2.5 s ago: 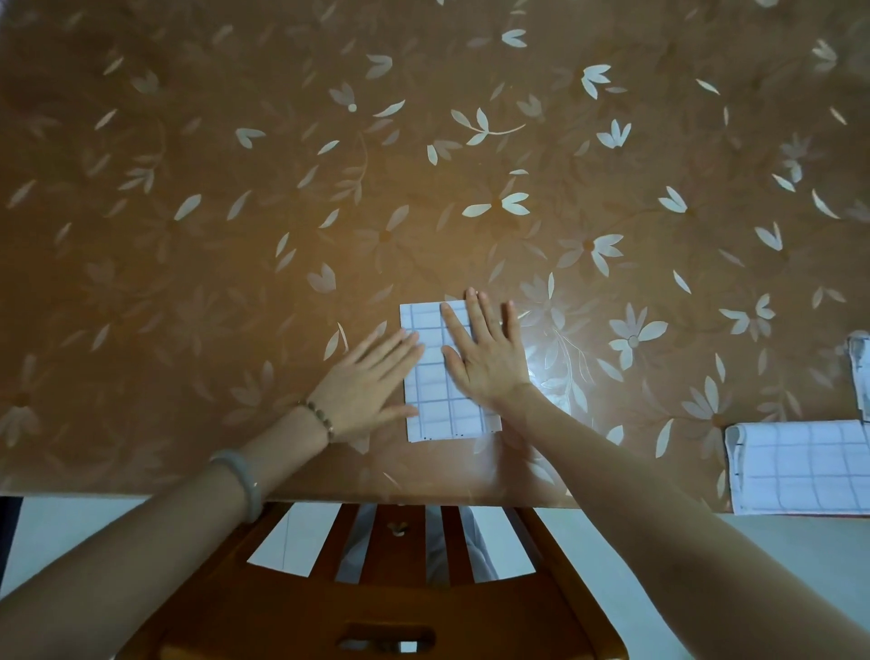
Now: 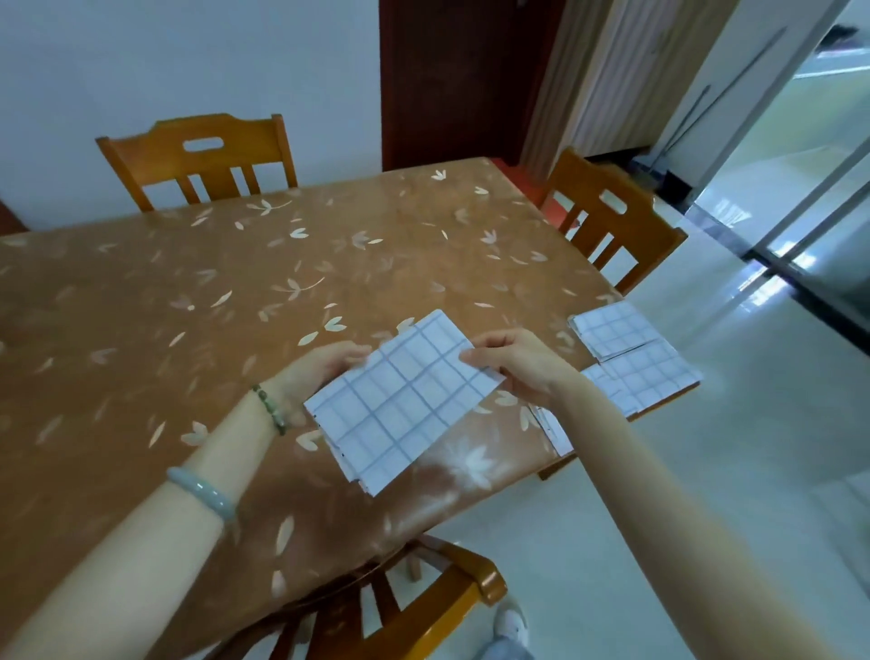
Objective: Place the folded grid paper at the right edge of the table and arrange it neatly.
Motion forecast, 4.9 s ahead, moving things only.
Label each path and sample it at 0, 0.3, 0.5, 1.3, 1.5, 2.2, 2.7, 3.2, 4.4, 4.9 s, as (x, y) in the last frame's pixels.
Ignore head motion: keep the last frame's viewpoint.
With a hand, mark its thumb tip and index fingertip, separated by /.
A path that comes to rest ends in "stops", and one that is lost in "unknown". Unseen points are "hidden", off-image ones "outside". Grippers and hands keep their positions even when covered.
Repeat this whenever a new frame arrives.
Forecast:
folded white grid paper: (404, 400) (529, 372) (598, 358) (545, 341) (542, 352) (539, 350) (532, 358) (543, 360) (545, 355) (544, 353)
right hand: (462, 362)/(458, 362) (595, 345)/(596, 347) (660, 332)/(652, 334) (587, 334)/(595, 335) (579, 342)/(591, 340) (582, 326)/(581, 323) (571, 328)/(551, 325) (589, 324)/(570, 311) (617, 332)/(606, 310) (649, 393)/(630, 370)

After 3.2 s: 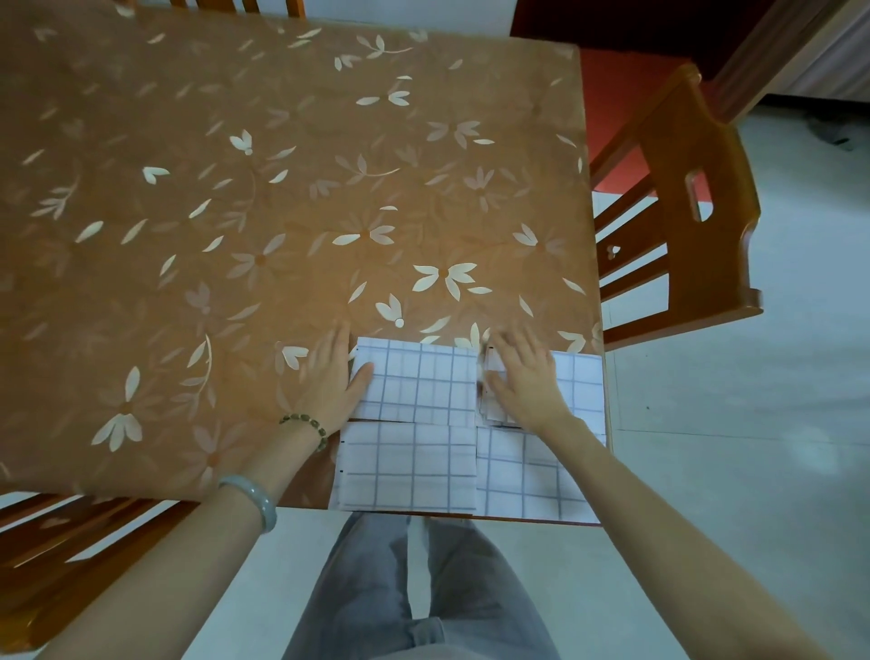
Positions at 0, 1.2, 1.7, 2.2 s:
left hand: (366, 361)/(345, 327) (416, 393)/(405, 357) (416, 484)/(410, 446) (427, 494)/(417, 446)
right hand: (489, 369)/(492, 335) (530, 397)/(551, 357) (517, 497)/(527, 450) (503, 498)/(514, 447)

